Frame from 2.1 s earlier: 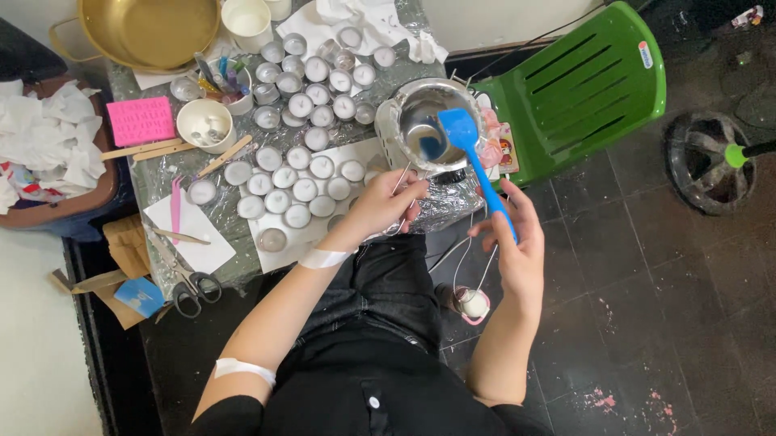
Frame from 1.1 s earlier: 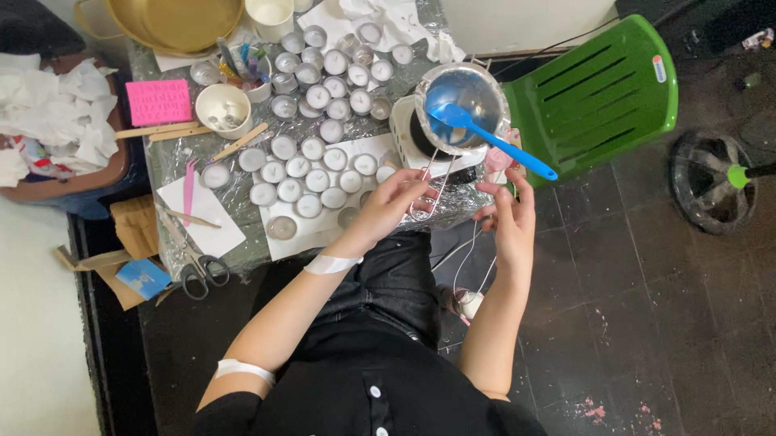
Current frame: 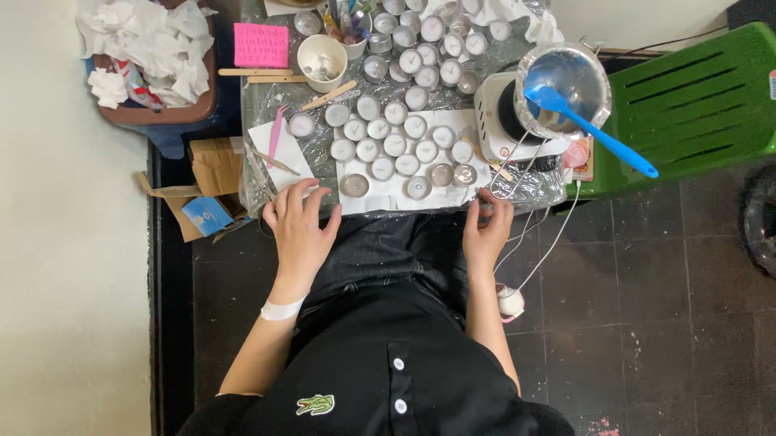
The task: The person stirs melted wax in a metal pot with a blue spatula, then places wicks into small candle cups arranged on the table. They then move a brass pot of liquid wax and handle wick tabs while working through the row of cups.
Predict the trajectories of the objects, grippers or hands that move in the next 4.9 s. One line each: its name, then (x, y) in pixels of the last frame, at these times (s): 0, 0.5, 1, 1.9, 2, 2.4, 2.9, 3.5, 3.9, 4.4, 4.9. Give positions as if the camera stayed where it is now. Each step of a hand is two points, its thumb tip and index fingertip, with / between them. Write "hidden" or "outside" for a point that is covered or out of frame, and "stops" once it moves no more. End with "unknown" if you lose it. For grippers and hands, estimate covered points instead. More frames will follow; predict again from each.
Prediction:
left hand: (338, 208)/(325, 191) (385, 146)/(384, 129) (402, 69)/(401, 46) (400, 18)/(398, 17) (393, 24)/(395, 25) (389, 35)/(386, 20) (289, 165)/(284, 156) (304, 154)/(301, 142) (291, 191)/(286, 175) (286, 188)/(256, 158) (287, 182)/(278, 169)
right hand: (474, 202)/(481, 192) (472, 203)/(475, 196) (472, 205)/(476, 199) (470, 206)/(476, 199) (469, 206)/(474, 199) (470, 209)/(474, 200) stops

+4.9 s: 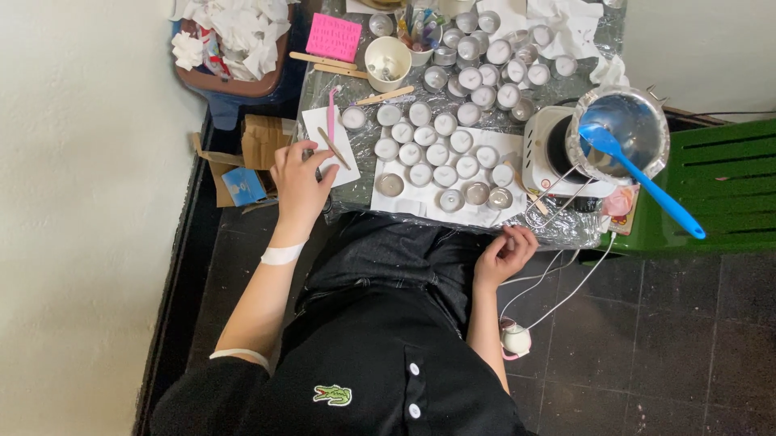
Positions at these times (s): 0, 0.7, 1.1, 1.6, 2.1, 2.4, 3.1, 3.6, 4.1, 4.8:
left hand: (335, 170)/(331, 157) (346, 171)/(342, 158) (405, 183)/(405, 173) (422, 177)/(420, 176) (381, 164)/(381, 153) (362, 154)/(361, 143) (374, 174)/(372, 165) (375, 193)/(373, 189) (380, 193)/(377, 191) (376, 191)/(371, 188)

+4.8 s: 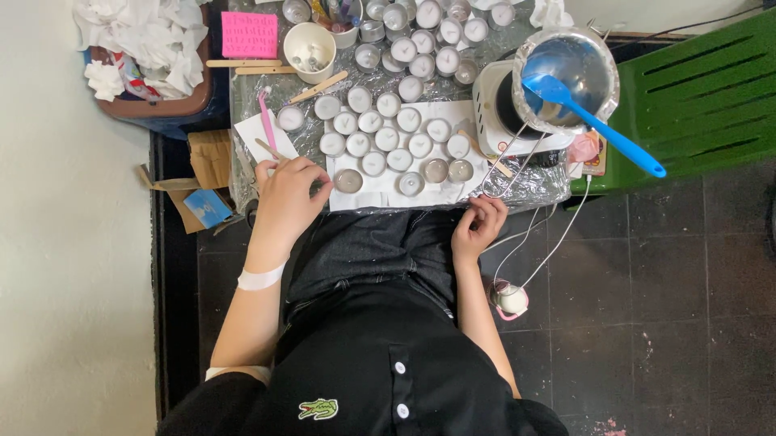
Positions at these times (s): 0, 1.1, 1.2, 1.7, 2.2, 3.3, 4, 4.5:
steel melting pot with wire handle: (566, 81) (566, 81) (564, 75) (566, 74) (546, 90) stops
crumpled white tissue: (550, 13) (550, 13) (550, 13) (550, 13) (550, 13) (528, 4) outside (366, 45)
left hand: (329, 185)/(323, 184) (473, 186)/(475, 158) (470, 178)/(479, 166) (477, 177)/(486, 174) (444, 92)/(446, 80) outside outside (365, 63)/(364, 36)
right hand: (474, 206)/(474, 200) (473, 203)/(474, 198) (471, 202)/(472, 197) (472, 200)/(473, 194) (554, 192)/(561, 189) (529, 1)/outside outside (375, 52)/(374, 11)

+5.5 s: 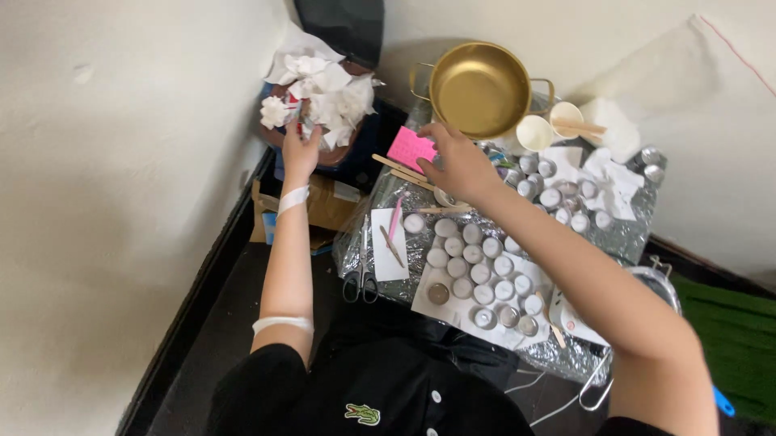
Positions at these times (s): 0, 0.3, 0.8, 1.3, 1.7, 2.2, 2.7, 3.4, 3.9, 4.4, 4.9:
wooden craft stick: (554, 329) (554, 329) (554, 329) (554, 329) (554, 329) (554, 329) (570, 331) (547, 316) (477, 285) (475, 280) (480, 299)
left hand: (320, 127)/(296, 116) (331, 164)/(319, 151) (410, 221)/(413, 206) (439, 307)/(444, 294) (442, 310)/(447, 295) (447, 316)/(452, 302) (465, 323)/(471, 309) (472, 326)/(477, 312) (522, 337)/(525, 329) (517, 326)/(519, 321) (532, 352)/(538, 345)
right hand: (419, 160)/(424, 131) (526, 234)/(531, 204) outside (535, 397)/(539, 379) (551, 409)/(555, 393) (551, 404)/(556, 391) (595, 375)/(610, 370) (582, 374)/(580, 371) (519, 344)/(512, 334) (523, 348)/(516, 343) (510, 345)/(508, 339)

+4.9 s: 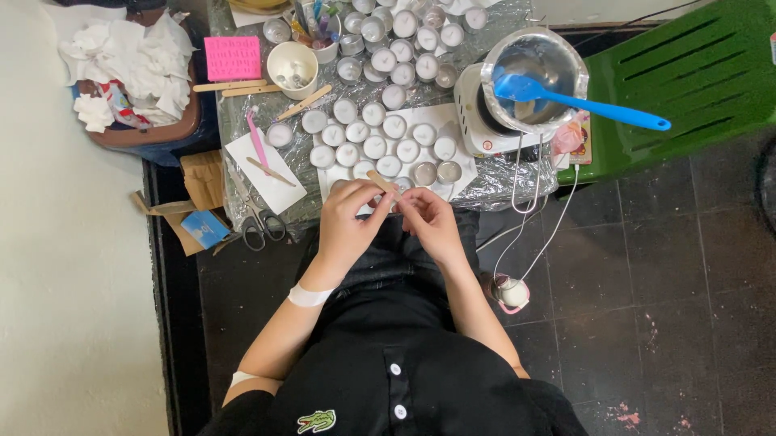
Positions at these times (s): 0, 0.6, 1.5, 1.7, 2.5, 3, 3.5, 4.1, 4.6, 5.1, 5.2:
wooden craft stick: (383, 184) (378, 185) (414, 166) (404, 173) (367, 174) (327, 167) (327, 170) (322, 171) (299, 164) (297, 184) (295, 181)
left hand: (391, 196)/(391, 186) (387, 193)/(389, 187) (415, 182)/(408, 180) (400, 189)/(394, 187) (359, 202)/(359, 194) (328, 195)/(324, 196) (328, 193)/(327, 189) (325, 194)/(320, 190) (305, 187)/(301, 182) (301, 191)/(295, 198) (301, 188)/(295, 194)
right hand: (401, 205)/(399, 201) (407, 200)/(403, 198) (587, 96)/(619, 43) (568, 103)/(556, 78) (582, 102)/(581, 55) (559, 129)/(563, 126) (563, 123)/(613, 65) (584, 139)/(618, 93) (530, 162)/(566, 121) (570, 211)/(623, 202) (569, 211)/(611, 200)

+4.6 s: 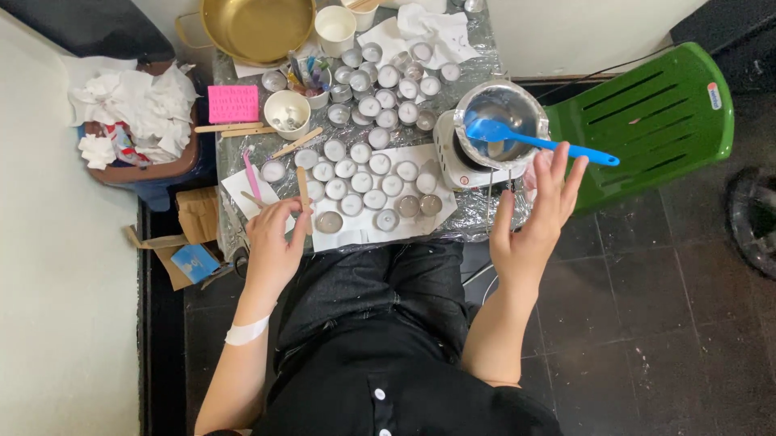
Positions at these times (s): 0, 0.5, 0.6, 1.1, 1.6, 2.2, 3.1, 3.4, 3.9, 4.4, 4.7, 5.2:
steel melting pot with wire handle: (501, 125) (501, 125) (501, 125) (501, 125) (501, 125) (510, 128) (494, 131) (464, 127) (310, 59) (202, 22) (194, 21) (179, 17)
wooden craft stick: (303, 197) (299, 217) (297, 214) (308, 208) stops
left hand: (308, 217)/(305, 213) (303, 223)/(298, 229) (303, 220)/(298, 226) (371, 224)/(365, 219) (486, 214)/(499, 213) (475, 195)/(492, 205) (469, 193)/(473, 201) (436, 197)/(445, 207) (276, 152)/(303, 168) (206, 117)/(233, 126) (206, 112)/(231, 122) (192, 110)/(218, 118)
right hand: (510, 193)/(537, 157) (549, 236)/(594, 227) (549, 237)/(584, 226) (534, 224)/(539, 209) (505, 201)/(521, 190) (506, 198)/(520, 188) (506, 202)/(516, 199) (502, 202)/(512, 199) (499, 124)/(506, 118) outside outside outside

